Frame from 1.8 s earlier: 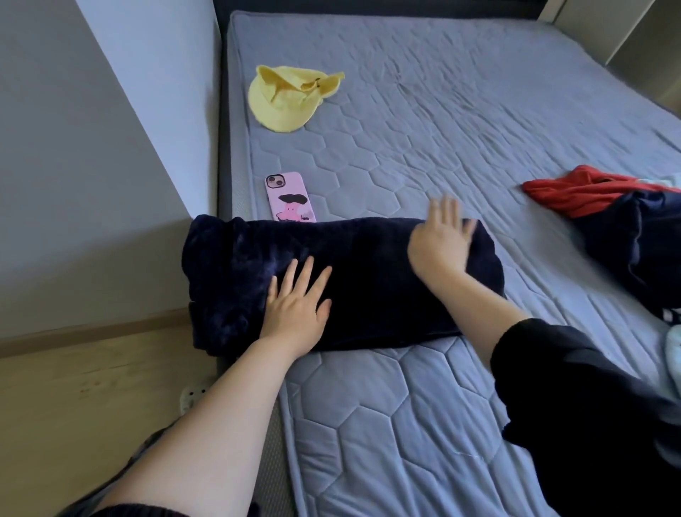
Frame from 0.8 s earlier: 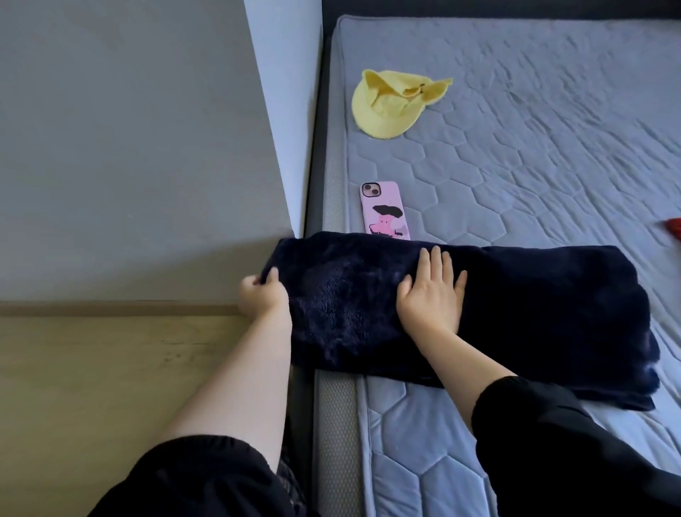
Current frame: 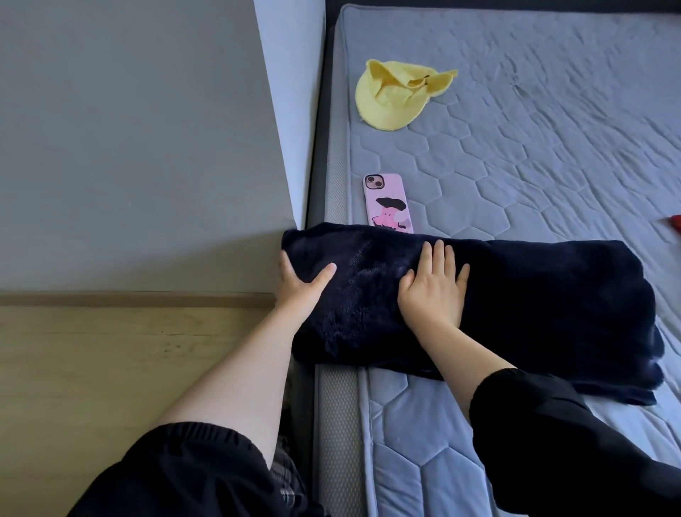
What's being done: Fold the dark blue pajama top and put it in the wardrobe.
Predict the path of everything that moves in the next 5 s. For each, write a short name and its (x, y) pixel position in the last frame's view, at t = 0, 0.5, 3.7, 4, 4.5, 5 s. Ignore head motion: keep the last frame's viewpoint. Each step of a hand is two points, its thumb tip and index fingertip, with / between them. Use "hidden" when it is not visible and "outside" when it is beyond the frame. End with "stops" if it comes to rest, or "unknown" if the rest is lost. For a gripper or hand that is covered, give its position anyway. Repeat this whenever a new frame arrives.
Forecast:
dark blue fleece pajama top: (470, 309) (466, 306) (424, 272) (484, 291) (483, 302) (467, 308)
left hand: (336, 260)/(284, 250) (310, 270)/(296, 285) (350, 213)/(364, 208) (475, 282)/(472, 227) (484, 302)/(478, 251) (461, 287)/(446, 242)
right hand: (414, 271)/(432, 243) (414, 270)/(431, 243) (451, 209)/(453, 206) (557, 258)/(543, 251) (522, 193)/(504, 179) (514, 244)/(513, 230)

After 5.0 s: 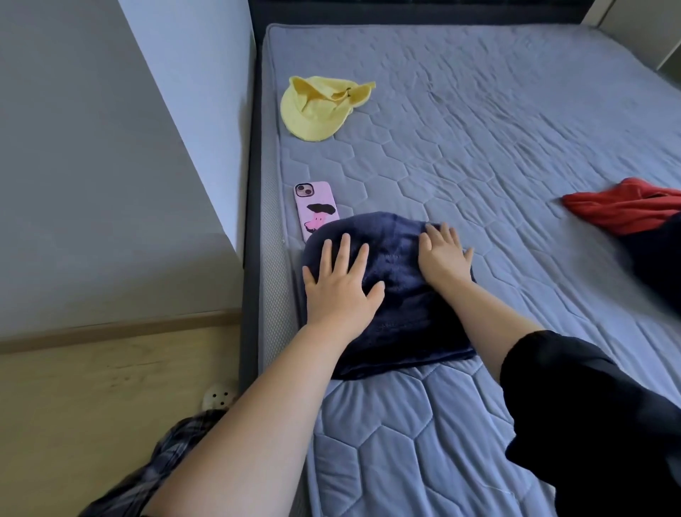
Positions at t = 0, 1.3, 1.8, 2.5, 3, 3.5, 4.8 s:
dark blue fleece pajama top: (392, 296) (307, 281) hidden hidden hidden hidden hidden
left hand: (379, 278)/(363, 239) (199, 256)/(240, 266) outside unknown
right hand: (426, 234)/(427, 222) (359, 218)/(353, 231) outside unknown

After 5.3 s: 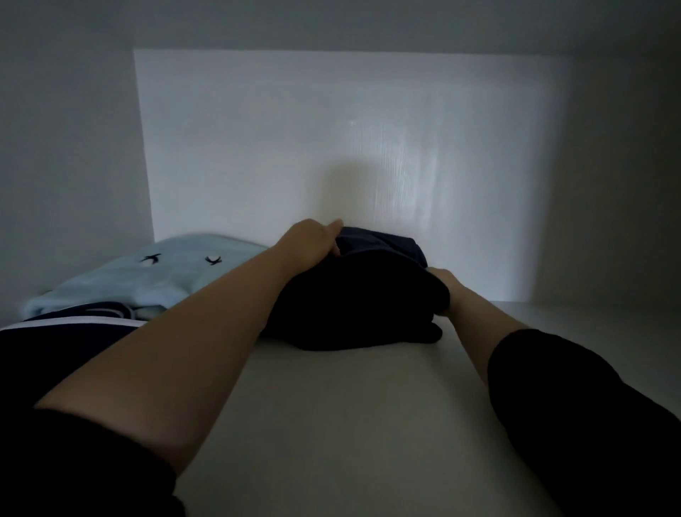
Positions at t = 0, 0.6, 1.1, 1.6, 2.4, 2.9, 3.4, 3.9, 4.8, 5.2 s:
dark blue fleece pajama top: (356, 293) (354, 297) (360, 293) outside hidden hidden hidden hidden hidden hidden
left hand: (340, 224)/(338, 259) (343, 262)/(333, 247) (338, 285)/(324, 254) unknown
right hand: (415, 281)/(410, 287) (368, 274)/(368, 255) (403, 265)/(414, 276) unknown

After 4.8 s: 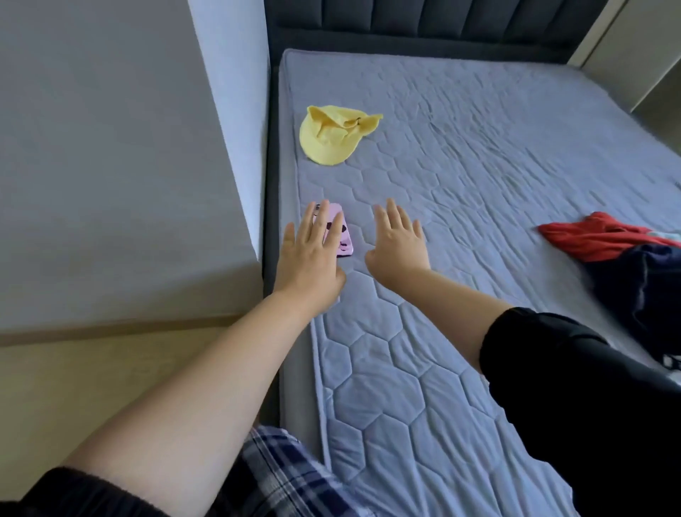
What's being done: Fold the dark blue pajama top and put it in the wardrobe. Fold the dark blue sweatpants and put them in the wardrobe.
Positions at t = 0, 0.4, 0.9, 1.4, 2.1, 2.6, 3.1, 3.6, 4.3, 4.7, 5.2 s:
dark blue sweatpants with white stripes: (641, 293) (641, 293) (641, 293) (641, 293) (618, 339) (542, 335) (428, 340) (433, 326) (331, 315) (336, 317) (324, 323)
light blue patterned fleece garment: (668, 237) (668, 237) (668, 237) outside (609, 399) outside outside outside outside outside hidden
left hand: (337, 261)/(336, 207) (460, 313)/(470, 260) (551, 410)/(557, 366) (515, 372)/(509, 362) (493, 359)/(492, 355) (397, 310)/(412, 310) (388, 309)/(389, 314) (414, 268)/(402, 254) (275, 301)/(270, 294) (313, 307)/(297, 277) (294, 283)/(257, 241)
right hand: (376, 246)/(381, 203) (501, 303)/(512, 258) (646, 403)/(672, 370) (603, 348)/(610, 357) (589, 355)/(596, 329) (469, 263)/(459, 263) (478, 327)/(463, 297) (443, 256)/(434, 247) (359, 243)/(360, 224) (365, 279)/(379, 261) (309, 278)/(305, 274)

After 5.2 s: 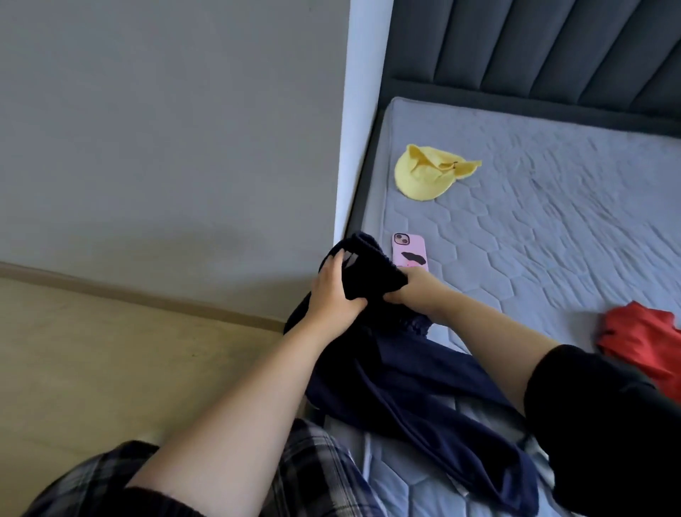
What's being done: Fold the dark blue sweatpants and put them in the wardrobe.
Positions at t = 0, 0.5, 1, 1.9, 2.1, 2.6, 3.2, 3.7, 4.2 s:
dark blue sweatpants with white stripes: (378, 357) (193, 324) hidden hidden hidden hidden hidden hidden hidden
left hand: (369, 299)/(343, 251) (136, 170)/(142, 141) unknown
right hand: (384, 298)/(382, 293) (186, 94)/(128, 84) unknown

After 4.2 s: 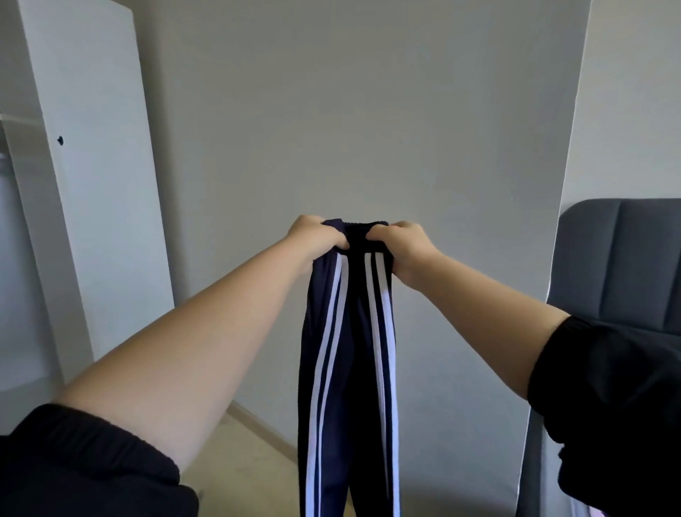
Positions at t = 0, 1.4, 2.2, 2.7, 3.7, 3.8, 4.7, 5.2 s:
dark blue sweatpants with white stripes: (349, 368) (383, 395) (390, 401) (384, 415) (652, 276) (671, 290) outside outside
left hand: (343, 249)/(341, 241) (383, 294)/(370, 281) (351, 293)/(361, 281) (384, 290)/(385, 273) (632, 62)/(627, 19) (655, 66)/(654, 35) outside outside/(676, 361)
right hand: (366, 239)/(371, 241) (394, 264)/(391, 250) (393, 292)/(389, 310) (425, 363)/(427, 359) outside outside outside outside

